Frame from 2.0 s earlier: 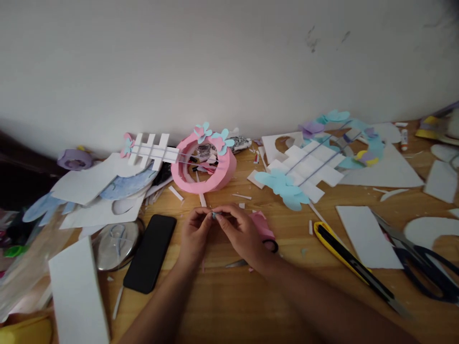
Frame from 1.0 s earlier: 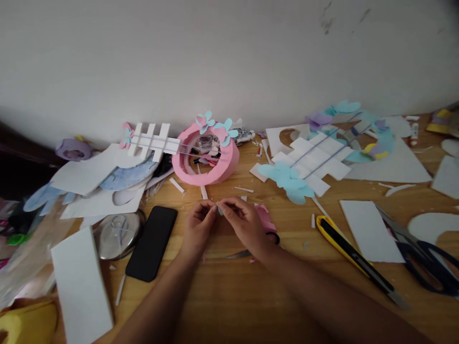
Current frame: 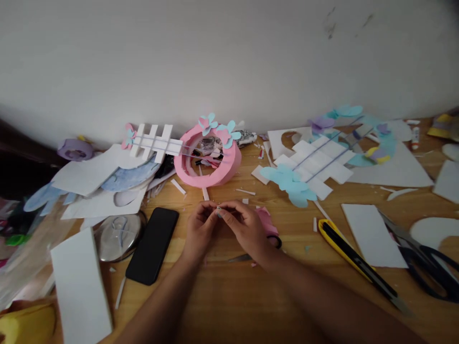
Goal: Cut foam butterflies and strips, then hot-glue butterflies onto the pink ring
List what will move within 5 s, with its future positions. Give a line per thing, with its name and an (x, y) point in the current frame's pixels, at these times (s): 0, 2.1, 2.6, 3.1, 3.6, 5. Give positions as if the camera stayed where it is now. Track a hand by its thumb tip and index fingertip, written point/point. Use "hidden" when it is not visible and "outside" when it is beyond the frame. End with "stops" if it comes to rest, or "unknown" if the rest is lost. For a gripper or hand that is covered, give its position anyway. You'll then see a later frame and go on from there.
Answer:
light blue butterfly cutout: (219, 212) hidden hidden hidden (210, 218) (221, 210)
purple butterfly cutout: hidden hidden hidden (268, 123) (202, 185) (209, 201)
left hand: (220, 209)/(217, 207) (271, 133)/(264, 135) (267, 134)/(264, 134) (270, 125)/(268, 129) (207, 186)/(197, 172) (208, 205)/(209, 199)

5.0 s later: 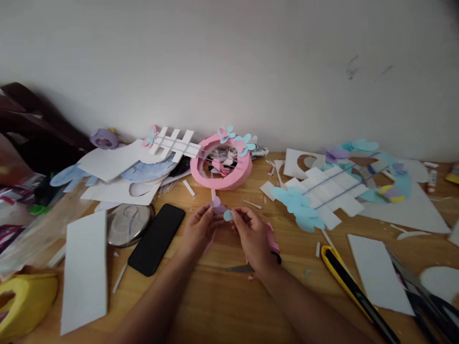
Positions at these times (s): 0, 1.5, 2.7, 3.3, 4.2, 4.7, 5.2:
light blue butterfly cutout: (228, 216) (230, 213) (218, 228) (213, 244) (216, 229) (225, 220) (227, 218)
purple butterfly cutout: (218, 205) hidden (209, 205) (194, 203) (199, 206) (207, 203) (212, 209)
left hand: (217, 209)/(218, 204) (227, 218)/(221, 209) (206, 204)/(204, 202) (203, 203)/(194, 197) (204, 205)/(202, 200) (211, 206)/(207, 199) (224, 215)/(215, 200)
right hand: (234, 211)/(232, 211) (229, 214)/(230, 213) (220, 226)/(218, 224) (216, 239)/(207, 239) (220, 227)/(216, 220) (227, 218)/(226, 210) (228, 216)/(229, 209)

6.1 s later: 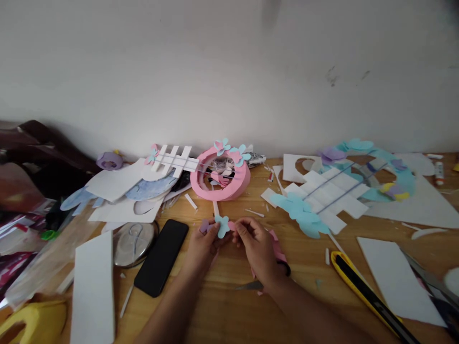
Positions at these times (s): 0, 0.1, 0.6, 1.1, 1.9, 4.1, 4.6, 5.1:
light blue butterfly cutout: (222, 226) (223, 224) (224, 223) (227, 226) (211, 219) (190, 317) stops
purple butterfly cutout: (206, 226) (205, 226) (206, 227) (222, 248) stops
pink sheet scrap with cutouts: (277, 248) (277, 248) (277, 248) (277, 248) (277, 248) (277, 248) (272, 240) (287, 315)
right hand: (235, 221)/(235, 226) (235, 221)/(235, 225) (230, 227)/(228, 226) (234, 226)/(229, 222) (223, 242)/(220, 243) outside (291, 279)/(287, 248) outside/(270, 340)

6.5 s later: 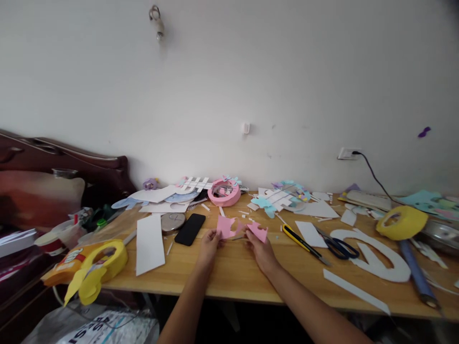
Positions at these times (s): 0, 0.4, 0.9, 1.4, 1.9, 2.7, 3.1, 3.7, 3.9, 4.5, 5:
pink sheet scrap with cutouts: (240, 229) (241, 232) (234, 235) (233, 239) (237, 242) (241, 246) (240, 242) (241, 219) (240, 218) (236, 218) (236, 219)
small black-handled scissors: (244, 237) (244, 237) (244, 237) (244, 237) (244, 237) (244, 237) (244, 237) (250, 206) (251, 214) (254, 209) (245, 215)
left hand: (223, 231)/(223, 235) (228, 234)/(228, 232) (235, 241)/(234, 237) (234, 242)/(234, 242) (234, 240)/(234, 241) (237, 243)/(238, 242) (238, 233)/(236, 235) (240, 213)/(237, 219) (237, 211)/(235, 219) (233, 210)/(230, 215) (233, 211)/(233, 216)
right hand: (250, 231)/(248, 226) (259, 235)/(269, 224) (238, 243)/(235, 235) (239, 244)/(236, 239) (241, 240)/(241, 239) (242, 238)/(242, 238) (240, 237)/(243, 243) (251, 219)/(250, 223) (260, 229)/(253, 228) (259, 225)/(258, 225) (251, 231)/(250, 229)

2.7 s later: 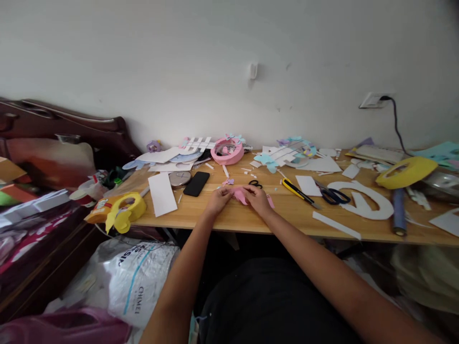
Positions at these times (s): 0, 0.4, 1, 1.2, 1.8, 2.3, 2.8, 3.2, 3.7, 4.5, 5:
pink sheet scrap with cutouts: (240, 195) (238, 194) (240, 182) (238, 182) (237, 181) (236, 181) (237, 182) (236, 182) (235, 180) (232, 175) (229, 170)
small black-handled scissors: (254, 184) (254, 184) (250, 175) (251, 181) (258, 176) (248, 181) (249, 183) (249, 183) (249, 183) (249, 176) (247, 181)
left hand: (236, 193)/(237, 193) (238, 185)/(236, 188) (241, 169)/(238, 175) (238, 168)/(236, 175) (234, 167)/(231, 171) (234, 168)/(234, 173) (235, 169)/(235, 173) (235, 169)/(236, 172) (235, 169)/(237, 171) (246, 177)/(250, 180) (237, 172)/(236, 177)
right hand: (242, 189)/(241, 189) (240, 189)/(242, 193) (251, 174)/(250, 178) (259, 182)/(253, 182) (258, 179)/(257, 179) (250, 185)/(249, 183) (252, 185)/(249, 184) (252, 186)/(250, 185) (252, 186)/(249, 185) (251, 180)/(250, 178) (250, 183)/(248, 182)

